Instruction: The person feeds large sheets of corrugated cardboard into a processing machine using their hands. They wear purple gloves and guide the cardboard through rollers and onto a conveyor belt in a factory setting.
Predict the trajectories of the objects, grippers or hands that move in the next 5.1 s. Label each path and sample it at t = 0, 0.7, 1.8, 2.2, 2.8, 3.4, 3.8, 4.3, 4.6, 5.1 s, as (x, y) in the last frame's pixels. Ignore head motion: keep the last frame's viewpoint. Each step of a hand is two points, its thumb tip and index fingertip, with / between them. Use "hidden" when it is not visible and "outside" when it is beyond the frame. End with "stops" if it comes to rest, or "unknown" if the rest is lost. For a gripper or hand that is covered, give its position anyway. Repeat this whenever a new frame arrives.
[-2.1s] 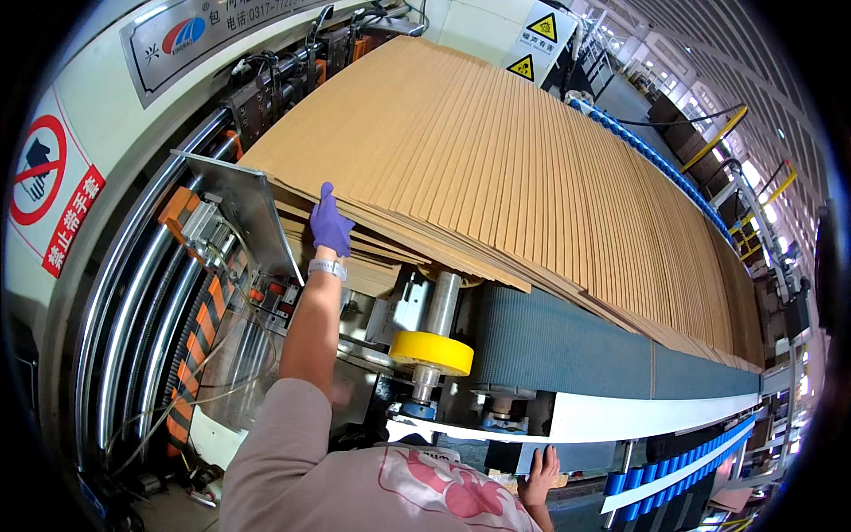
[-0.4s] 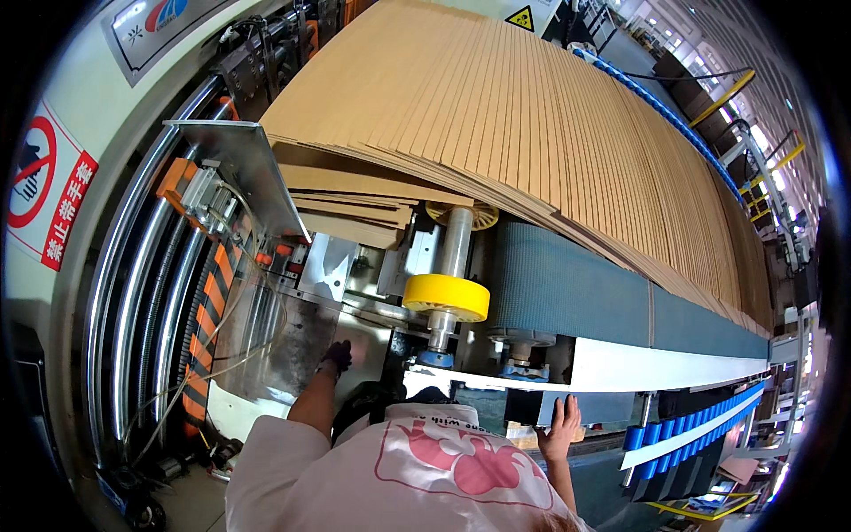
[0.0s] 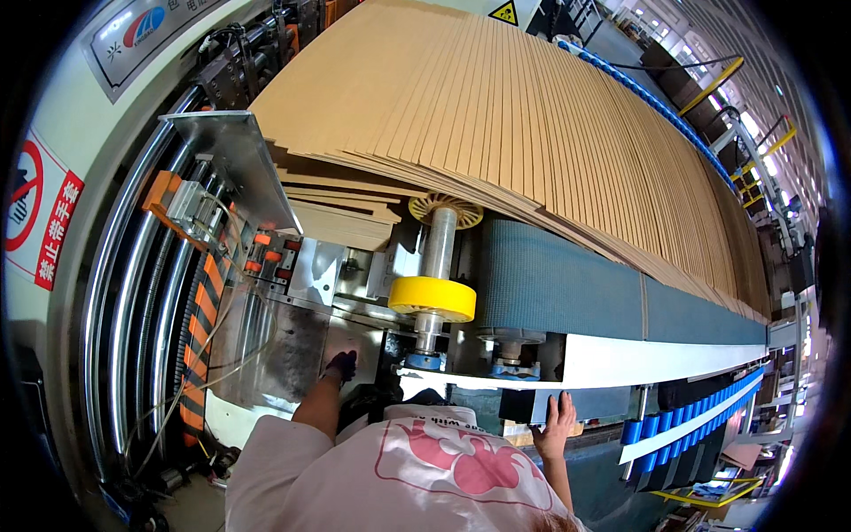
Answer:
overlapping stack of brown corrugated cardboard sheets: (488, 113) (488, 113) (488, 113) (488, 113) (488, 113) (488, 113) (421, 80) (471, 98) (466, 101) (467, 105)
left hand: (355, 350)/(355, 361) (355, 344)/(356, 354) (354, 353)/(355, 363) (353, 357)/(353, 366) (351, 355)/(353, 365) (356, 325)/(352, 323) (343, 186)/(348, 188) (357, 173)/(356, 170) (367, 170)/(366, 160) (341, 176)/(347, 173)

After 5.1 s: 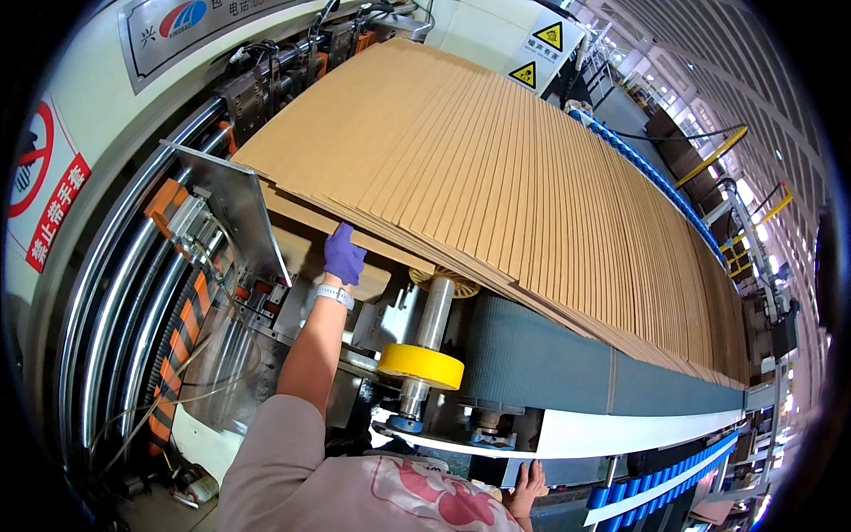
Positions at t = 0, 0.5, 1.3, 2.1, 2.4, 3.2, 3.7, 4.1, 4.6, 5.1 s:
overlapping stack of brown corrugated cardboard sheets: (483, 178) (485, 180) (500, 178) (488, 186) (488, 186) (488, 186) (488, 186) (488, 186) (485, 181) (490, 187)
left hand: (346, 225)/(352, 222) (322, 214)/(331, 216) (346, 187)/(347, 183) (337, 375)/(328, 371) (298, 419)/(299, 428) (338, 394)/(334, 398) (320, 397)/(318, 404) (358, 323)/(361, 323) (343, 175)/(355, 183) (369, 191)/(353, 202)

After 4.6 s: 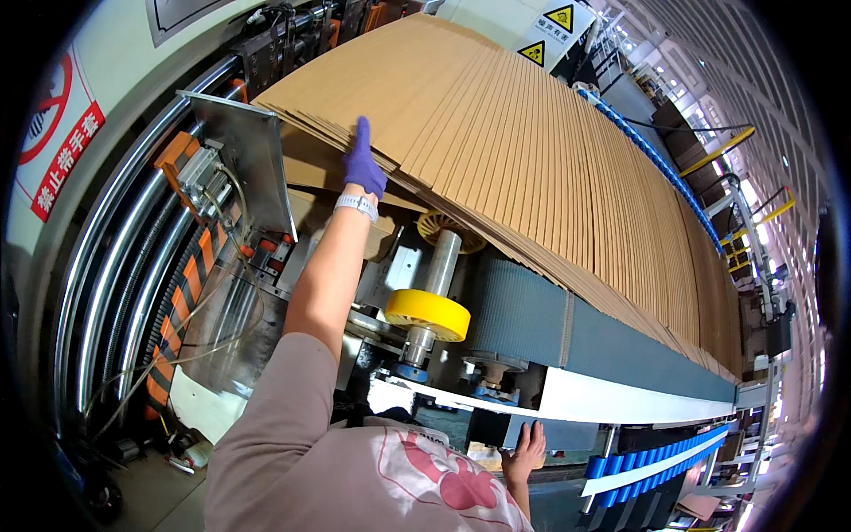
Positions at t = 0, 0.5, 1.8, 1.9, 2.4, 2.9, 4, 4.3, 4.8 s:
left hand: (359, 129)/(368, 140) (384, 143)/(366, 157) (313, 258)/(333, 262) (304, 295)/(311, 303) (306, 343)/(310, 354) (349, 216)/(354, 215) (368, 155)/(360, 171) (349, 149)/(358, 160) (341, 151)/(353, 156)

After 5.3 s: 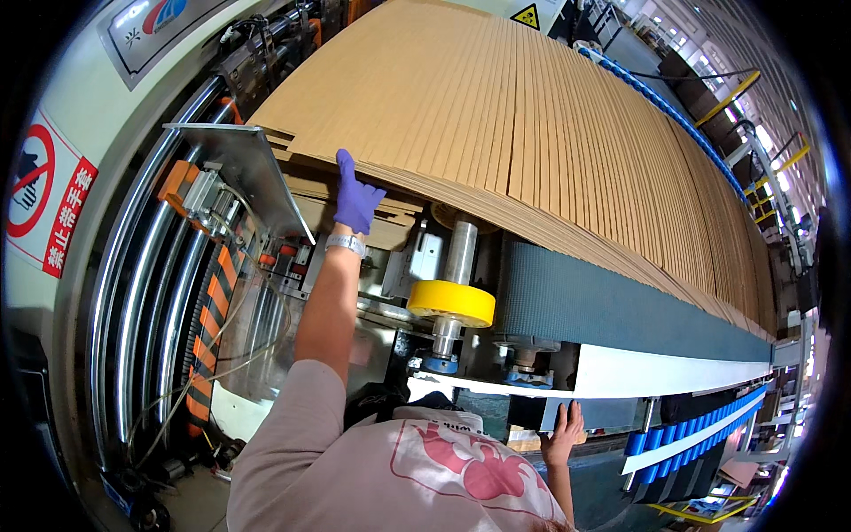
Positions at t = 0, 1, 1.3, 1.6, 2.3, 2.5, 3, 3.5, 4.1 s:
left hand: (344, 163)/(355, 162) (366, 208)/(368, 204) (373, 222)/(381, 215) (379, 248)/(382, 249) (363, 205)/(367, 207) (353, 191)/(355, 189) (349, 207)/(347, 205) (372, 203)/(381, 215) (367, 178)/(373, 182)

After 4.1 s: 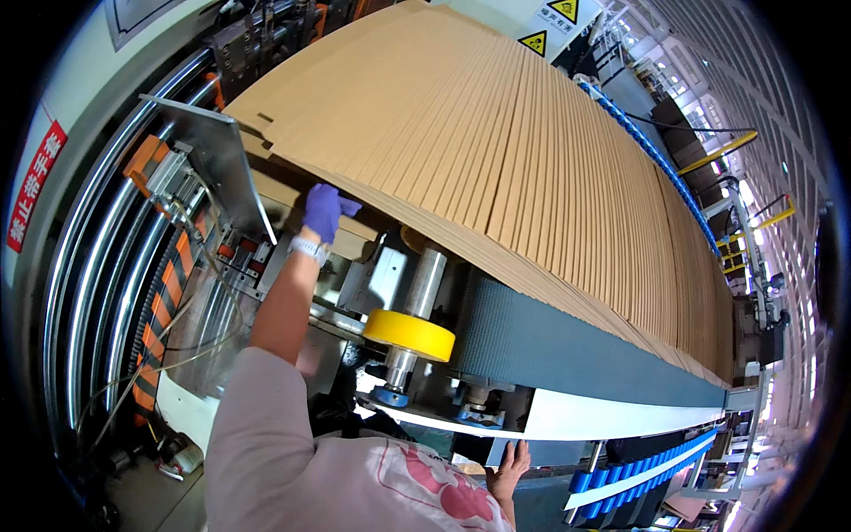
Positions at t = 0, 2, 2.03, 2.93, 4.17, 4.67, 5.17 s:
left hand: (338, 185)/(344, 190) (311, 169)/(324, 178) (308, 169)/(320, 177) (337, 178)/(336, 167) (328, 148)/(342, 145) (300, 136)/(300, 148) (286, 218)/(302, 213)

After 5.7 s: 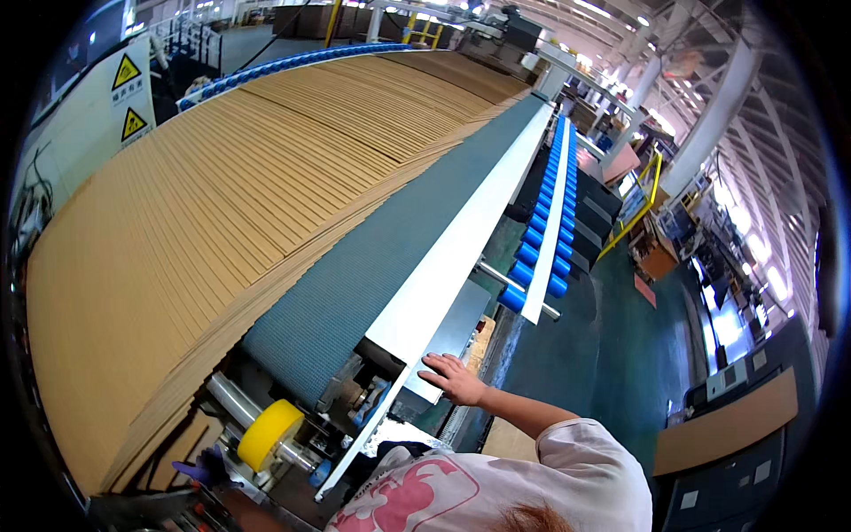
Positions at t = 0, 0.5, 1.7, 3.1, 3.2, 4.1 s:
left hand: (179, 461)/(194, 446) (207, 441)/(200, 443) (158, 433)/(163, 407) (139, 455)/(152, 434) (167, 469)/(182, 448) (297, 492)/(312, 497)
right hand: (446, 386)/(420, 372) (451, 387)/(427, 372) (457, 386)/(441, 365) (455, 386)/(438, 359) stops

